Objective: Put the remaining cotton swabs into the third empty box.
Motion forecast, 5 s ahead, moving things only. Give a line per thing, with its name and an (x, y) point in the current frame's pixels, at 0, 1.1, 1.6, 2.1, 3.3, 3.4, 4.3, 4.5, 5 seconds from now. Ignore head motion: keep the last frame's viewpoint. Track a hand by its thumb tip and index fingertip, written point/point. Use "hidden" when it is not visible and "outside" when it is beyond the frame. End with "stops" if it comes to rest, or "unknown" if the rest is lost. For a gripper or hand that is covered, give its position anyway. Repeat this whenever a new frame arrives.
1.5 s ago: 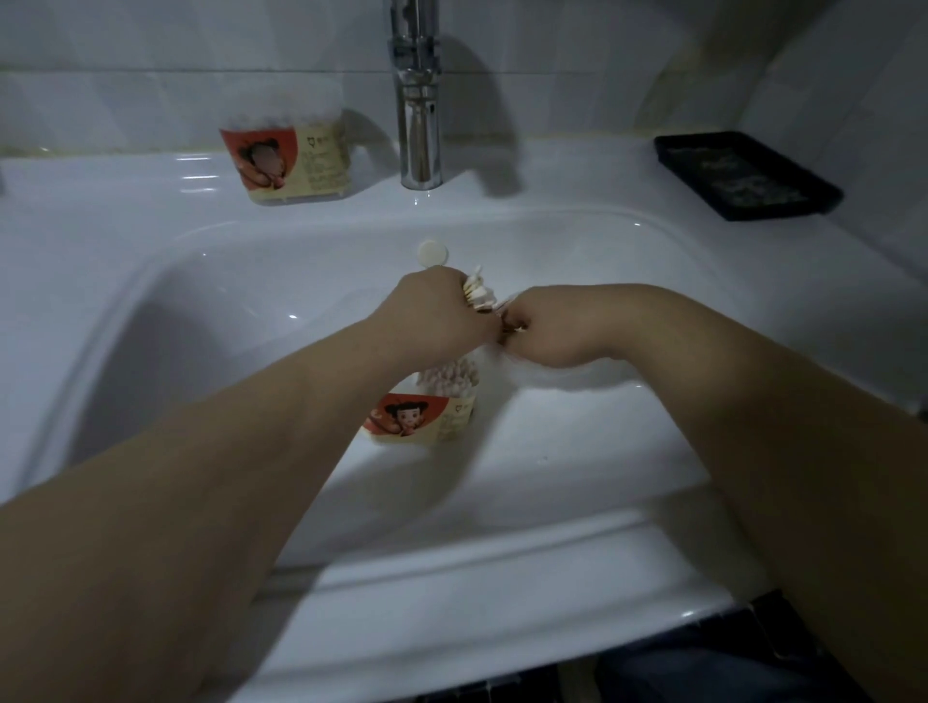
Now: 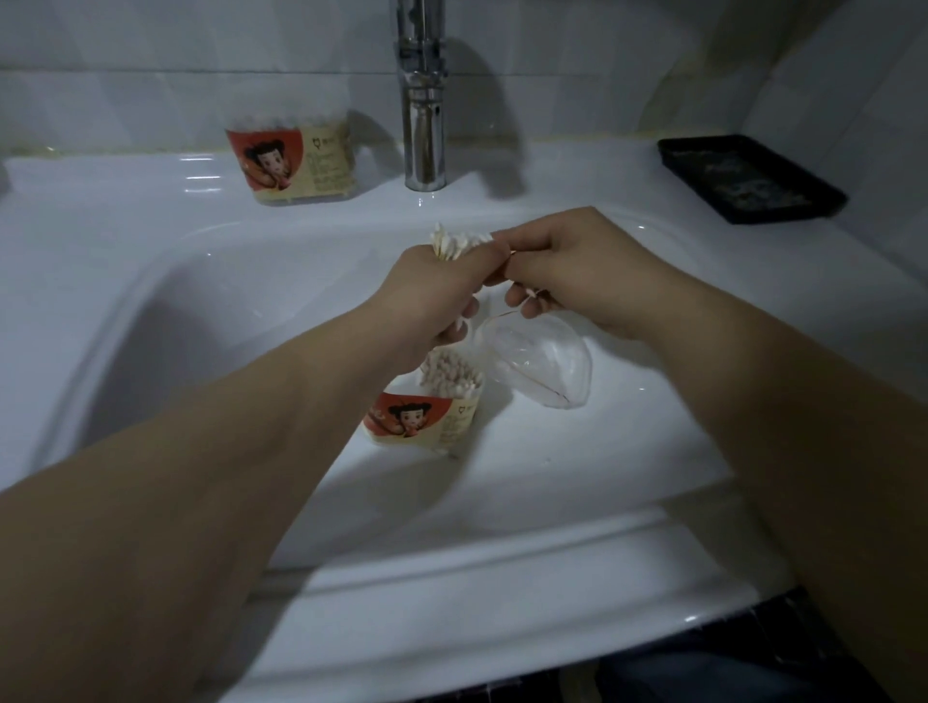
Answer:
bunch of cotton swabs: (457, 249) (456, 256) (451, 264) (431, 251) (423, 237) (424, 237) (421, 249) (432, 256) (475, 293)
clear plastic bag: (539, 359) (531, 380) (542, 308) (530, 285) (527, 416) stops
left hand: (502, 245)/(490, 273) (495, 252)/(489, 274) (502, 261)/(495, 290) (474, 275)/(454, 264) (465, 235)/(446, 257) (464, 237)/(448, 258) (460, 248)/(448, 275) (466, 260)/(455, 281) (493, 315)/(482, 285)
right hand: (510, 268)/(481, 249) (510, 364)/(504, 375) (517, 260)/(501, 270) (542, 248)/(537, 256) (471, 418)/(497, 429) (470, 437)/(497, 449) (468, 359)/(467, 359) (479, 328)/(457, 338) (451, 240)/(472, 276)

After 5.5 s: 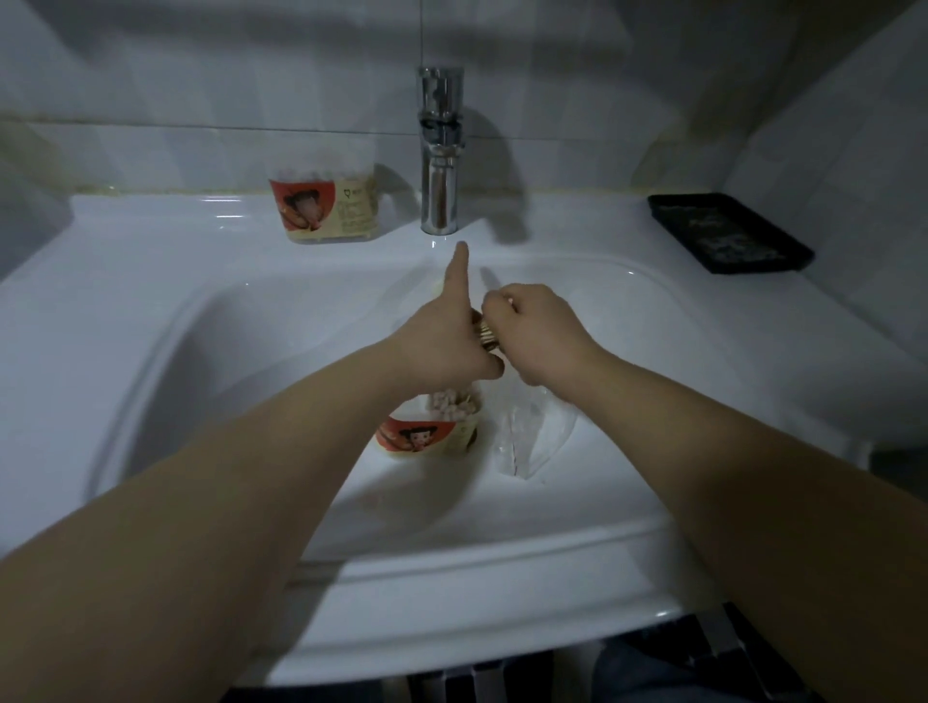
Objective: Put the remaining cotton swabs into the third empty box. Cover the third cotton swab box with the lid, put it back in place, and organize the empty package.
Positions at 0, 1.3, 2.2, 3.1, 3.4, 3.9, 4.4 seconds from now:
bunch of cotton swabs: (487, 330) (430, 388) hidden (440, 400) hidden hidden hidden
cotton swab box with red and yellow label: (431, 426) (429, 423) (418, 418) (437, 420) (439, 417) (445, 407) (463, 351)
left hand: (496, 366)/(461, 241) (396, 314)/(406, 317) (388, 303)/(403, 299) (430, 350)/(426, 343) (404, 409)/(428, 368) (410, 412)/(436, 375) (443, 356)/(443, 298)
right hand: (490, 289)/(489, 326) (421, 352)/(426, 371) (397, 461)/(398, 358) (483, 344)/(497, 387) (493, 389)/(498, 398) (495, 400)/(465, 349) (486, 359)/(490, 294)

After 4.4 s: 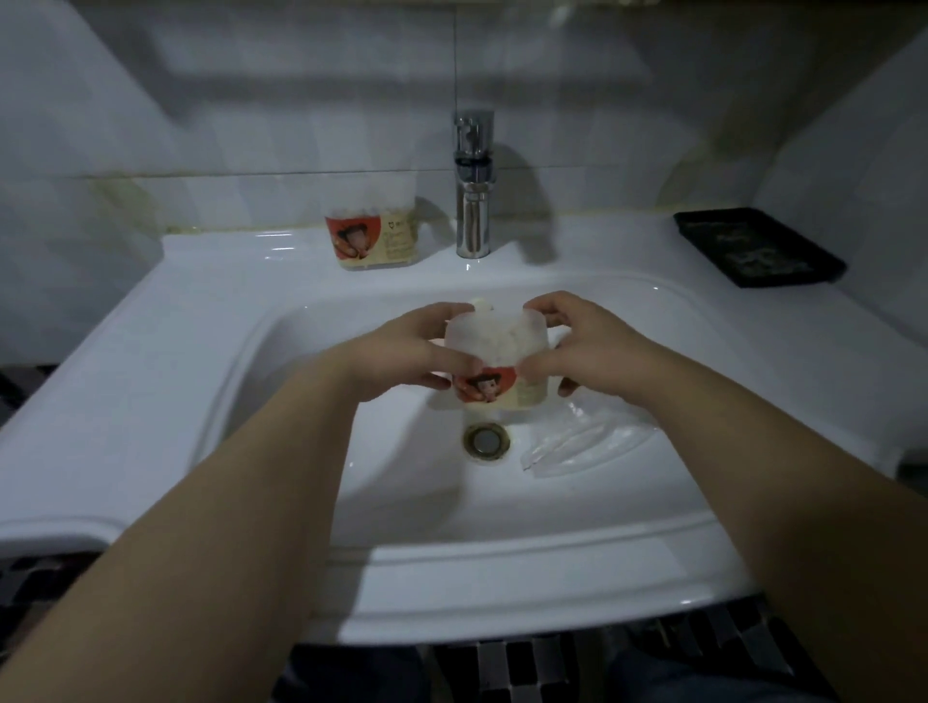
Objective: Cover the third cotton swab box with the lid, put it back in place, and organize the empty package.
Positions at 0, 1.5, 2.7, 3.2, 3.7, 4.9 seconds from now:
cotton swab box with red and yellow label: (496, 362) (223, 218) (237, 241) stops
clear plastic bag: (586, 439) (586, 439) (586, 439) (577, 441) (494, 371) (494, 371)
left hand: (477, 367)/(476, 314) (201, 219)/(196, 187) (413, 340)/(399, 302) (454, 424)/(457, 395) (483, 372)/(471, 374) (411, 334)/(407, 339)
right hand: (517, 369)/(520, 310) (241, 225)/(243, 201) (483, 344)/(468, 309) (550, 445)/(535, 440) (508, 326)/(495, 340) (530, 326)/(526, 334)

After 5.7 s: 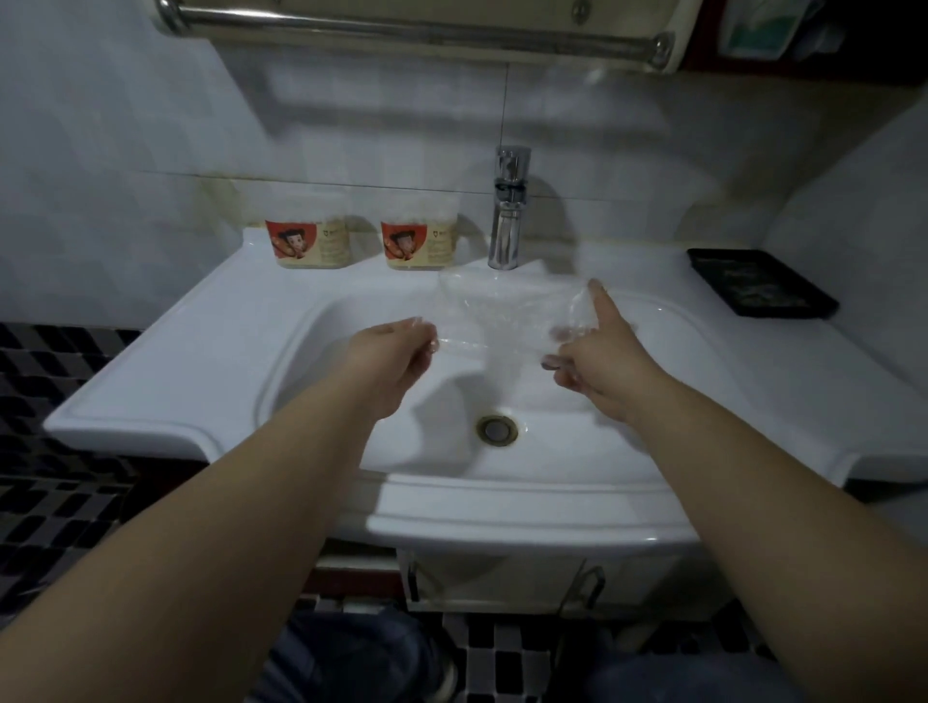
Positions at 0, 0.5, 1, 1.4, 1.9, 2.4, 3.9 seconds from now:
clear plastic bag: (510, 319) (499, 326) (505, 373) (502, 378) (525, 393) (514, 355) (500, 350)
left hand: (434, 328)/(435, 331) (430, 317)/(441, 341) (436, 295)/(445, 320) (416, 291)/(433, 314) (486, 332)/(480, 350) (462, 292)/(441, 309) (459, 330)/(462, 345)
right hand: (560, 360)/(587, 279) (572, 359)/(568, 265) (566, 314)/(554, 336) (572, 316)/(582, 316) (525, 317)/(534, 349) (547, 310)/(541, 345) (526, 334)/(536, 339)

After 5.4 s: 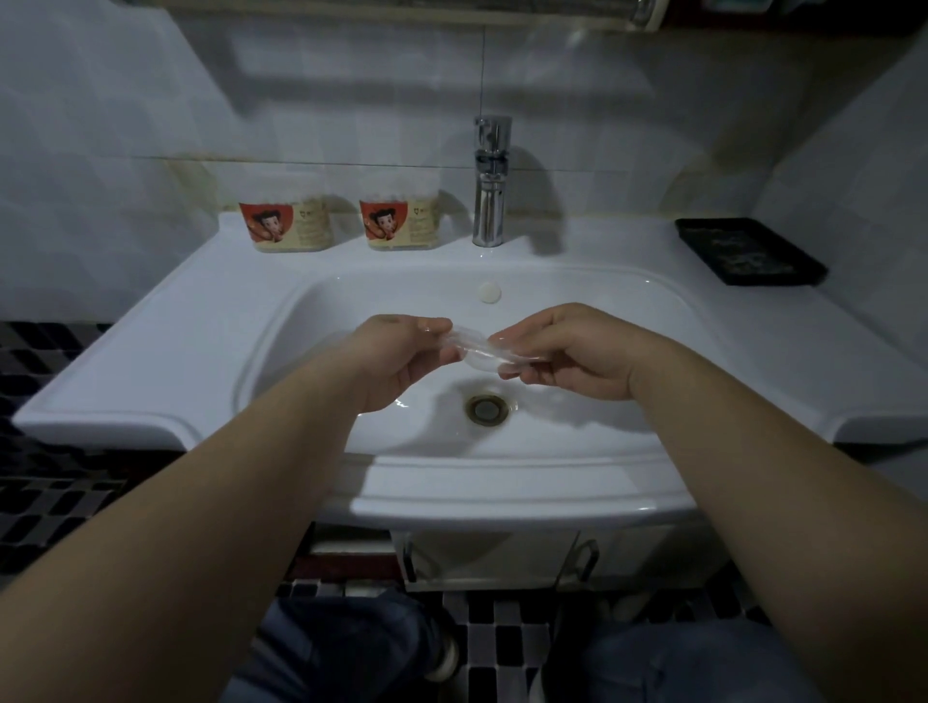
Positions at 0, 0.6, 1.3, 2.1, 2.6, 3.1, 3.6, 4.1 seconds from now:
clear plastic bag: (484, 349) (495, 364) (482, 323) (473, 304) (382, 266) (171, 247) (3, 265) outside
left hand: (443, 339)/(450, 332) (486, 359)/(502, 357) (489, 322)/(471, 322) (473, 303)/(467, 298) (372, 266)/(365, 255) (163, 238)/(168, 226) outside outside
right hand: (504, 354)/(494, 348) (491, 354)/(496, 343) (509, 333)/(492, 328) (479, 313)/(485, 309) (383, 277)/(384, 262) (162, 254)/(158, 229) outside outside

